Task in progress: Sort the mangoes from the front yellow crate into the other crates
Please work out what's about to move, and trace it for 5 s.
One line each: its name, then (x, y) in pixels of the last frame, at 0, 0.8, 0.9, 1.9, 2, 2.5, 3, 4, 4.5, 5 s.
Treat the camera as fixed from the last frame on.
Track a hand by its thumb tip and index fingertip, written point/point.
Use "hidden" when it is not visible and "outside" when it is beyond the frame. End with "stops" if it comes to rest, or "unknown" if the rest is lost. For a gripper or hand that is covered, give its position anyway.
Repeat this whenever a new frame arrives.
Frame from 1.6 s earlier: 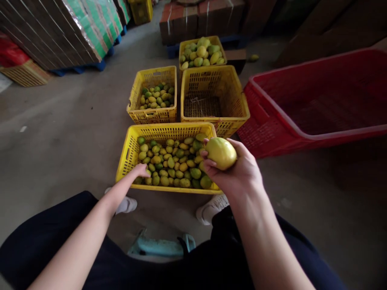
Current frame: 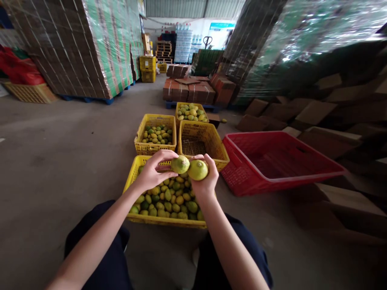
large pale yellow mango: (198, 170) (189, 167) (188, 167) (184, 174) (183, 175) (181, 175) (180, 175) (183, 175) (179, 183) (174, 176)
small yellow-green mango: (180, 164) (173, 167) (172, 167) (158, 165) (159, 167) (158, 170) (157, 164) (157, 170) (162, 181) (161, 174)
left hand: (178, 175)/(178, 158) (167, 162)/(175, 160) (167, 162)/(175, 160) (157, 157)/(162, 159) (157, 161)/(164, 159) (155, 160)/(162, 160) (155, 156)/(163, 155) (155, 157)/(162, 165) (160, 163)/(168, 157) (156, 164)/(165, 160)
right hand: (206, 156)/(197, 160) (192, 158)/(188, 160) (192, 158)/(187, 160) unknown

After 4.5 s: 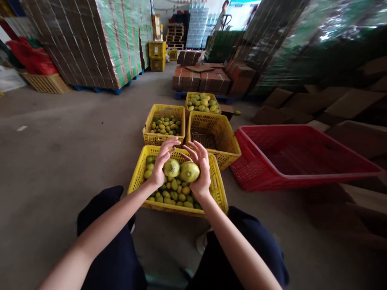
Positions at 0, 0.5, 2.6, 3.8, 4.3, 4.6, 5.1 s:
large pale yellow mango: (189, 172) (183, 166) (167, 152) (160, 156) (159, 159) (146, 155) (106, 148)
small yellow-green mango: (172, 168) (169, 163) (165, 167) (184, 160) (188, 165) (167, 195) (160, 129)
left hand: (170, 151)/(179, 145) (165, 153)/(175, 149) (164, 148)/(171, 148) (161, 150)/(169, 147) (160, 148)/(166, 141) (148, 147)/(153, 140) (123, 144)/(127, 136)
right hand: (200, 155)/(195, 144) (191, 155)/(184, 155) (161, 174)/(162, 157) (186, 151)/(182, 154) (188, 153)/(184, 154) (163, 185)/(161, 185) (166, 137)/(162, 141)

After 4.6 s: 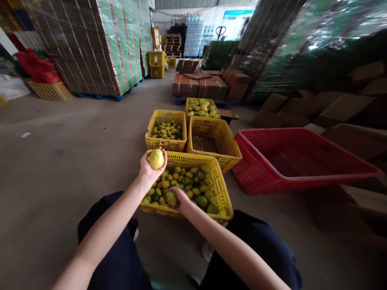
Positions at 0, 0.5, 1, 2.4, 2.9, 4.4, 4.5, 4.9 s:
large pale yellow mango: (156, 159) (119, 153) (129, 161) (229, 137) (229, 137) hidden hidden hidden
small yellow-green mango: (172, 198) (163, 134) hidden hidden hidden hidden hidden hidden
pointed light green mango: hidden hidden hidden hidden hidden (283, 190) (272, 182) (231, 165)
bright yellow oval mango: hidden hidden hidden hidden hidden hidden (187, 188) (191, 154)
left hand: (153, 152)/(158, 145) (130, 149)/(133, 141) (135, 153)/(138, 146) unknown
right hand: (167, 189)/(165, 189) (169, 142)/(165, 145) (188, 166)/(182, 167) (240, 174)/(239, 169) (242, 171)/(243, 170) (283, 184)/(279, 179) (276, 177)/(270, 174) (238, 161)/(236, 159)

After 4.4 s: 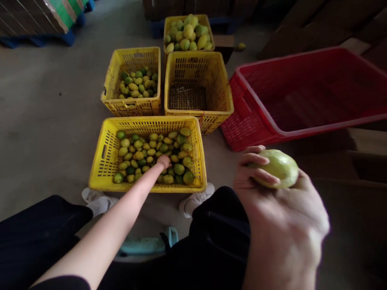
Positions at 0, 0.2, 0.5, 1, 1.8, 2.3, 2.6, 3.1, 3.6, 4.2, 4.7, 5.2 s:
pointed light green mango: (275, 169) (259, 158) (178, 142) (150, 148) (95, 159) (114, 150) (118, 145) (131, 144) (128, 156) (129, 149) (129, 143) (105, 151)
bright yellow oval mango: hidden (161, 158) (132, 122) (75, 151) (47, 164) (92, 145) (102, 141) (100, 144) (98, 143) (107, 146) (81, 134) (87, 143)
left hand: (181, 160)/(176, 161) (168, 154)/(166, 158) (126, 124)/(137, 117) (96, 169)/(59, 131) (76, 182)/(12, 146) (76, 141)/(98, 133) (91, 135)/(97, 135) (92, 123)/(102, 127) (94, 128)/(101, 130) (101, 131)/(108, 125) (71, 112)/(71, 113) (66, 115)/(91, 125)
right hand: (280, 158)/(275, 149) (269, 149)/(259, 143) (189, 135)/(188, 129) unknown

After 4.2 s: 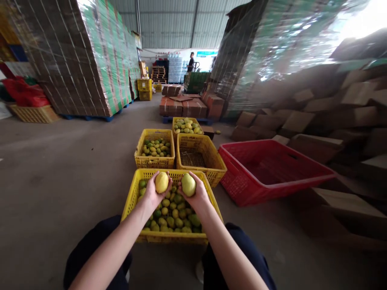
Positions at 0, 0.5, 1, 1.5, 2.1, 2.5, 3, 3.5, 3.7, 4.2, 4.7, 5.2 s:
pointed light green mango: (183, 182) (184, 179) (186, 177) (185, 177) (186, 173) (183, 173) (174, 170) (164, 166) (162, 167) (160, 169) (163, 169) (162, 175)
bright yellow oval mango: (161, 182) (159, 172) (171, 175) (171, 174) (163, 170) (165, 170) (168, 174) (165, 184) (174, 174) (174, 172) (179, 171) (187, 177)
left hand: (161, 173)/(165, 170) (156, 161)/(160, 161) (167, 162)/(174, 167) (164, 160)/(174, 165) (161, 165)/(166, 158) (162, 165)/(167, 162) (165, 161)/(172, 161) (160, 157)/(168, 160) (157, 156)/(164, 160) (157, 157)/(162, 163) (160, 162)/(164, 159) (159, 166)/(164, 160)

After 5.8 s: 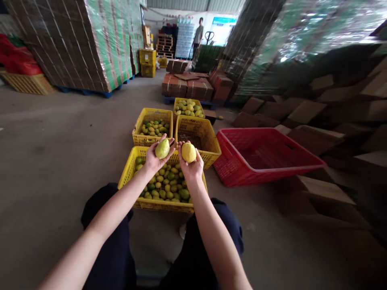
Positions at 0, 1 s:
bright yellow oval mango: (189, 152) (171, 153)
right hand: (194, 148)/(190, 141) (186, 149)/(177, 142)

